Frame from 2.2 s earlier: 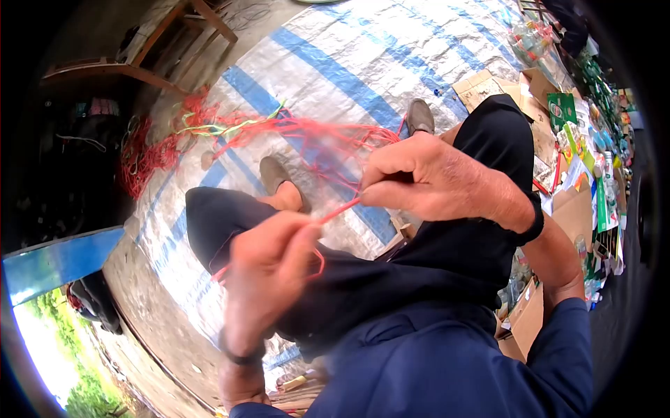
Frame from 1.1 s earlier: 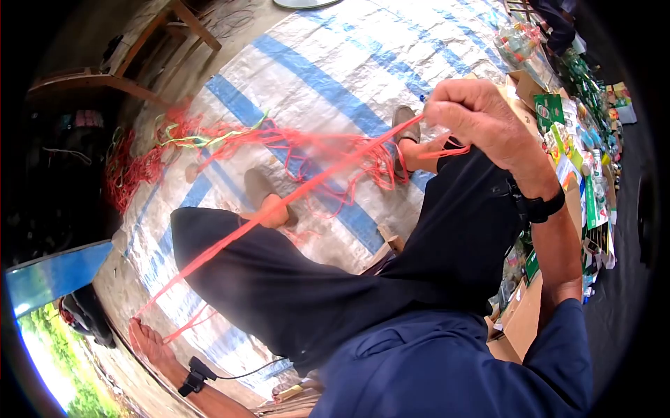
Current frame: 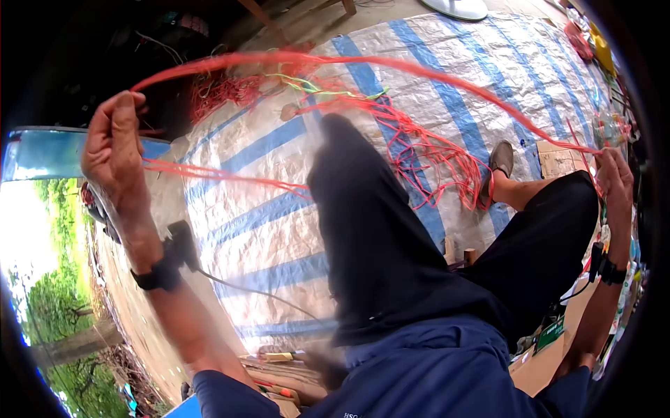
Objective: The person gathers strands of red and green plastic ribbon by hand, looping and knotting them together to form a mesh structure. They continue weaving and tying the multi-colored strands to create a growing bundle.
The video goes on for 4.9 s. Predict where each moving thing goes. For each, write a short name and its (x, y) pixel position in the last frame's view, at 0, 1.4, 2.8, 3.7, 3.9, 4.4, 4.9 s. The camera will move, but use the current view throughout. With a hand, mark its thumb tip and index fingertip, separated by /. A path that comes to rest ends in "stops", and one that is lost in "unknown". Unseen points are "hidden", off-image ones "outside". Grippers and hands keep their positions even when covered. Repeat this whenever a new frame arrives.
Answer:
long red plastic ribbon strand: (361, 61) (206, 323) (270, 263) hidden hidden hidden hidden
left hand: (127, 93)/(141, 90) (135, 387)/(142, 391) (293, 281)/(293, 272) (396, 199)/(384, 201) (323, 217)/(329, 215) (253, 274)/(266, 269) (228, 364)/(228, 362)
right hand: (607, 151)/(599, 149) (551, 143)/(548, 141) (490, 149)/(486, 138) (625, 242)/(622, 218) unknown

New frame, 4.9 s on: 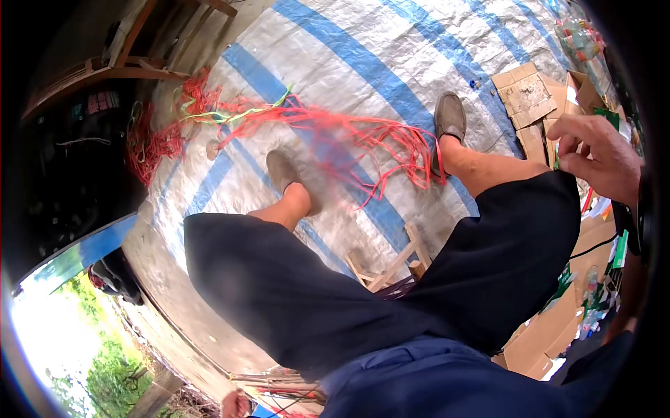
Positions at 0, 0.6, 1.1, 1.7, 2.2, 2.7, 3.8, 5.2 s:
left hand: (243, 395)/(244, 392) (300, 258)/(296, 255) (309, 202)/(305, 197) (308, 205)/(307, 201) (306, 201)/(306, 199) (253, 390)/(256, 391) (87, 45)/(128, 13) (185, 60)/(203, 48)
right hand: (574, 163)/(561, 141) (533, 145)/(533, 138) (519, 171)/(516, 164) (501, 229)/(500, 222) (500, 249)/(500, 241) (493, 275)/(492, 266) (486, 406)/(482, 403) (436, 141)/(435, 137)

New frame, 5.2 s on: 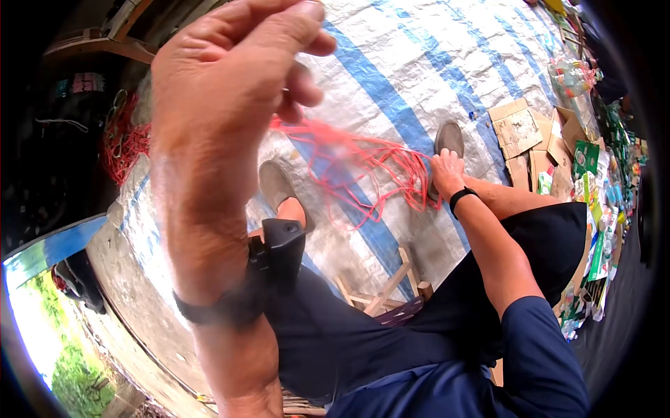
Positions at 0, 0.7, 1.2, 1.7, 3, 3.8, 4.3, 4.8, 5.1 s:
tangled loops of red plastic ribbon: (382, 164) (383, 164) (389, 184) (383, 135) (356, 137) (415, 123) (415, 135) stops
left hand: (315, 2)/(319, 4) (377, 74)/(360, 42) (271, 11)/(298, 33) (92, 41)/(106, 57) unknown
right hand: (438, 167)/(438, 163) (374, 88)/(369, 97) (487, 93)/(482, 99) (538, 63)/(535, 79) (398, 156)/(382, 129) (482, 31)/(474, 75) (469, 76)/(470, 114) (469, 133)/(464, 92) (482, 100)/(468, 106)

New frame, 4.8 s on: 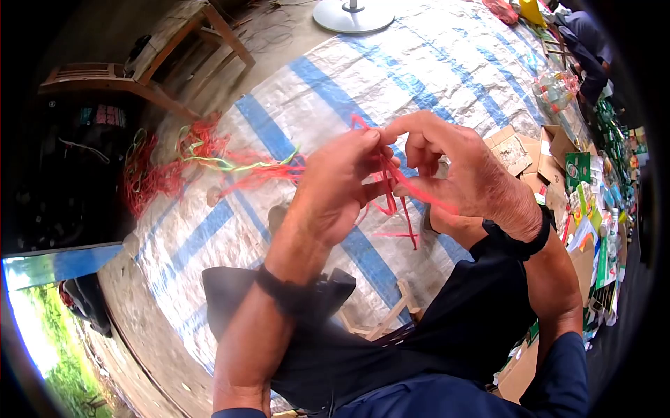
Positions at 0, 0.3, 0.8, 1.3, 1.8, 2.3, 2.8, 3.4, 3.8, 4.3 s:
tangled loops of red plastic ribbon: (387, 172) (386, 175) (403, 168) (408, 169) (403, 164) (389, 157) (387, 157) (376, 155) (397, 151) (398, 153)
left hand: (371, 130)/(388, 139) (380, 131)/(395, 142) (383, 129)/(400, 143) (390, 135)/(404, 145) (388, 136)/(401, 150) (365, 129)/(382, 137) (358, 132)/(370, 143) (337, 122)/(358, 129) (396, 152)/(412, 165) (397, 149)/(405, 155)
right hand: (411, 171)/(400, 141) (410, 145)/(405, 151) (420, 120)/(408, 140) (421, 115)/(408, 141) (438, 91)/(439, 133) (418, 122)/(395, 136) (411, 158)/(402, 168) (435, 141)/(422, 152) (406, 133)/(394, 151) (422, 113)/(410, 123)

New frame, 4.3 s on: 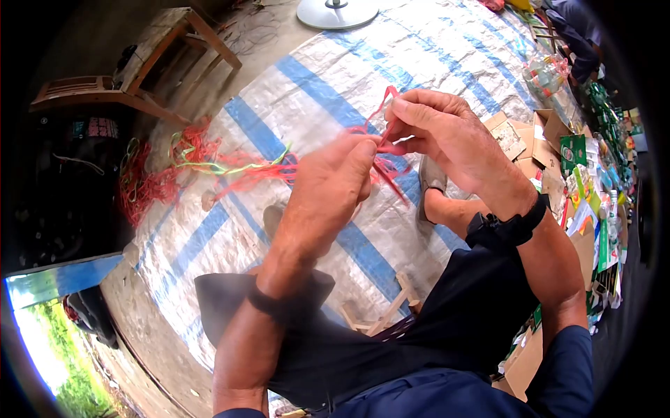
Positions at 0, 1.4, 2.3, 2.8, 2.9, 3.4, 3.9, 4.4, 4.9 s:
tangled loops of red plastic ribbon: (379, 144) (370, 183) (361, 177) (373, 185) (379, 190) (352, 180) (364, 185) (359, 189) (346, 180)
left hand: (377, 140)/(387, 146) (441, 303)/(444, 303) (349, 145)/(358, 157) (370, 146)/(373, 168) (379, 147)/(382, 167) (341, 135)/(347, 162) (357, 138)/(362, 162) (363, 144)/(373, 154) (330, 135)/(334, 162)
right hand: (401, 102)/(390, 114) (448, 80)/(450, 87) (522, 42)/(503, 42) (481, 46)/(479, 61) (434, 115)/(411, 97) (533, 44)/(533, 52) (453, 64)/(433, 76) (376, 151)/(377, 152) (517, 42)/(511, 50)

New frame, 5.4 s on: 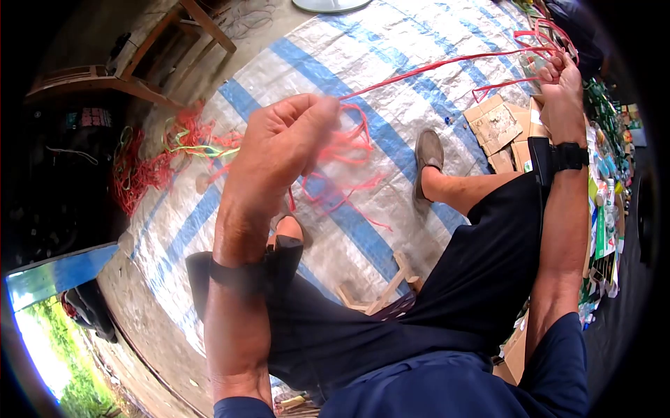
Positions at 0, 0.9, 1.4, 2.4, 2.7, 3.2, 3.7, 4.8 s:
tangled loops of red plastic ribbon: (345, 141) (325, 114) (342, 132) (339, 140) stops
short red plastic ribbon piece: (368, 217) (368, 217) (368, 217) (368, 217) (368, 217) (359, 206) (360, 211) (341, 215)
left hand: (333, 97)/(336, 125) (362, 128)/(367, 134) (260, 68)/(270, 65) (223, 78)/(235, 72) (224, 75)/(233, 70) (228, 63)/(246, 58) (223, 72)/(242, 67) (311, 98)/(310, 88)
right hand: (558, 45)/(559, 55) (372, 127)/(374, 124) (425, 24)/(429, 24) (357, 187)/(352, 182) (363, 197)/(363, 196) (375, 218)/(373, 210) (372, 221)/(374, 217) (357, 139)/(355, 139)

